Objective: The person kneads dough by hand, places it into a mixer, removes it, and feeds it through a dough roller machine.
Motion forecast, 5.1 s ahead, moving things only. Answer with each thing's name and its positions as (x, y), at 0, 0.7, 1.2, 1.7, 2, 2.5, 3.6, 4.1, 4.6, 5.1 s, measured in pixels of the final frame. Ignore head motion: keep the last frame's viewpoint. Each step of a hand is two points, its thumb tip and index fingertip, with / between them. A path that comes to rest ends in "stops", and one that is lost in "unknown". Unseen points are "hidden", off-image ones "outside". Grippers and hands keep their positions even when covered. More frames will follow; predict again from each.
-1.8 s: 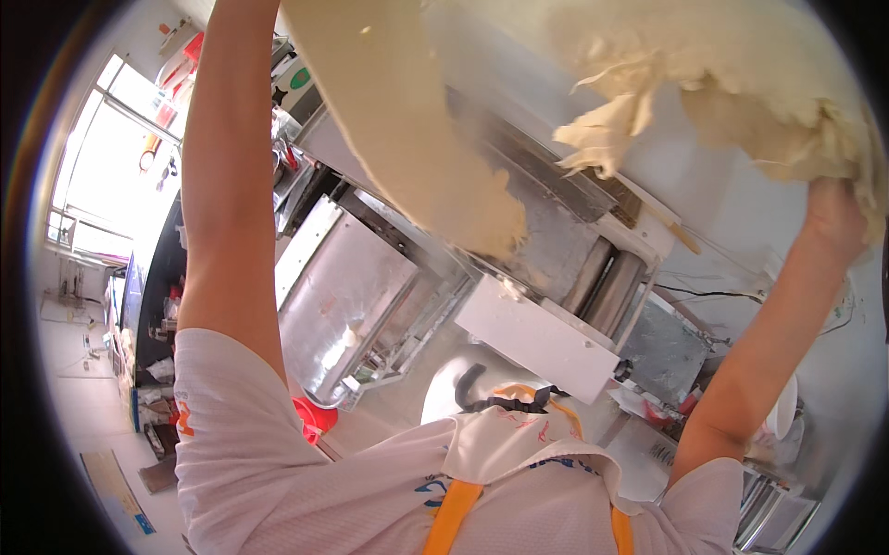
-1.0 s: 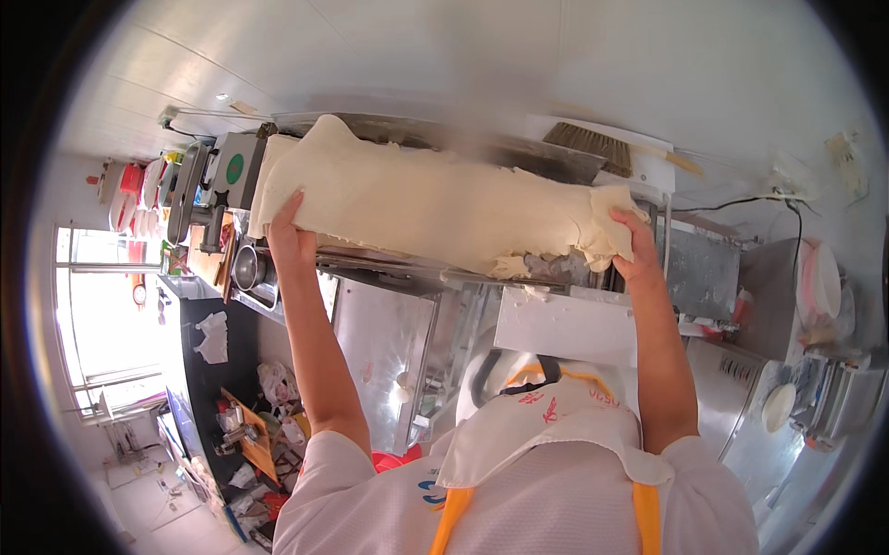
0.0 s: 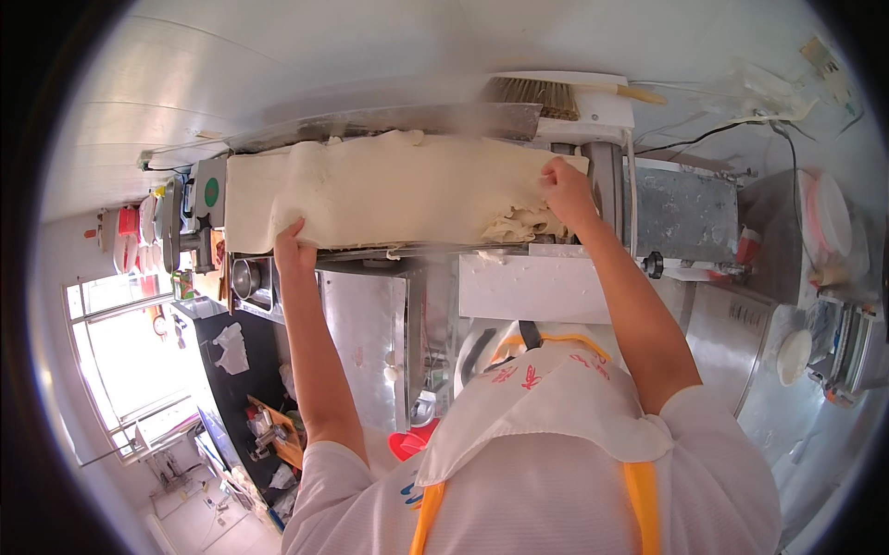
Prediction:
pale dough sheet: (406, 190) (391, 179) (378, 169) (375, 156) (373, 168) (362, 181) (382, 194) (394, 173) (412, 176) (433, 179)
left hand: (301, 214)/(297, 203) (304, 197)/(302, 194) (339, 186)/(339, 183) (370, 187)/(364, 183) (387, 194)/(384, 190) (257, 196)/(232, 203) (264, 205)/(261, 202) (294, 186)/(284, 184) (311, 173)/(304, 179) (310, 177)/(299, 181)
right hand: (539, 185)/(545, 173) (547, 208)/(545, 197) (497, 203)/(497, 197) (449, 204)/(441, 194) (425, 195)/(404, 171) (417, 201)/(392, 176) (433, 179)/(436, 169) (468, 170)/(466, 159) (501, 164)/(511, 161) (472, 169)/(484, 170)

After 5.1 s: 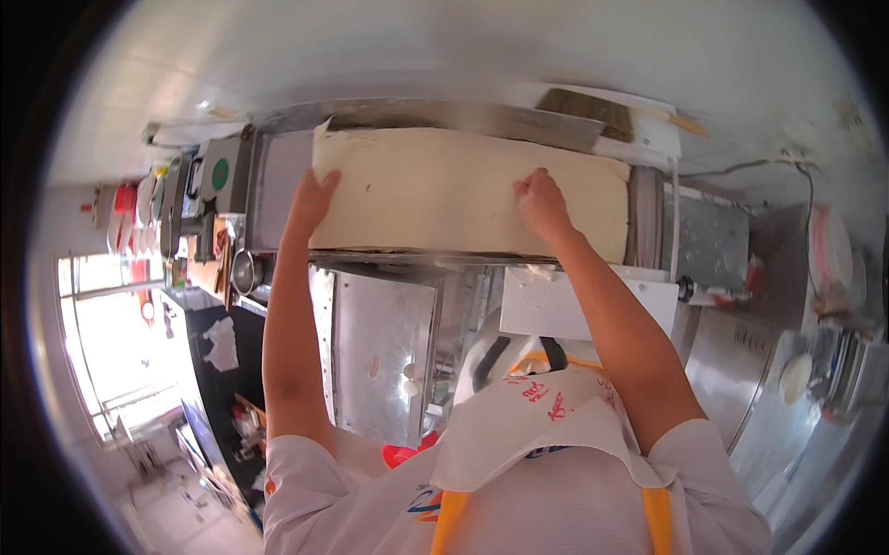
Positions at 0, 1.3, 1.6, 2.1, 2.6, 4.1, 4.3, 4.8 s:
pale dough sheet: (469, 191) (483, 200) (527, 204) stops
left hand: (336, 174)/(321, 177) (364, 175)/(333, 168) (548, 224)/(541, 204) (655, 272)/(639, 265) (653, 251)/(642, 241) (758, 258)/(760, 245) (769, 261)/(770, 257) (744, 277)/(743, 278)
right hand: (517, 186)/(528, 189) (561, 213)/(572, 211) (706, 285)/(698, 282) (711, 284)/(710, 284) (702, 284)/(703, 284) (754, 256)/(748, 247) (752, 262)/(747, 254) (816, 269)/(817, 271)

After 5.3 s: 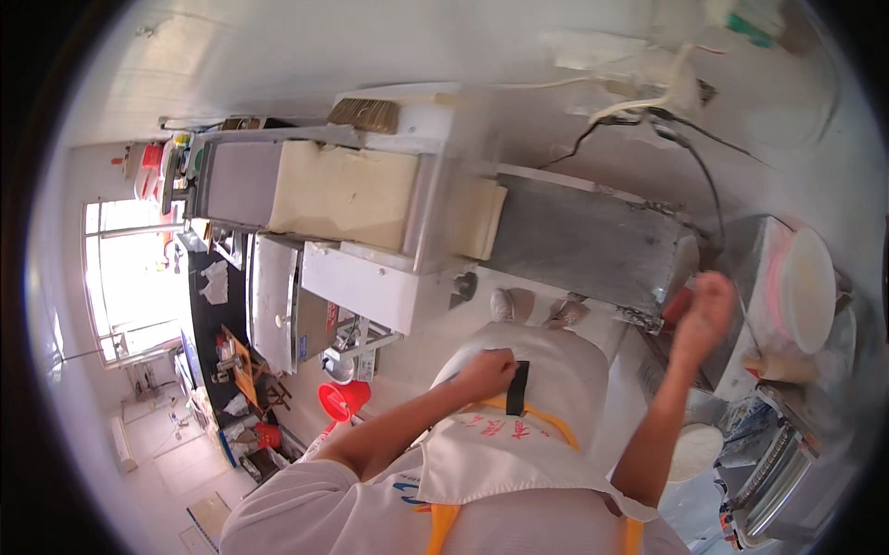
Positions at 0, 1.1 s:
left hand: (512, 367)/(510, 368) (347, 284)/(344, 273)
right hand: (708, 287)/(709, 280) (493, 214)/(492, 212)

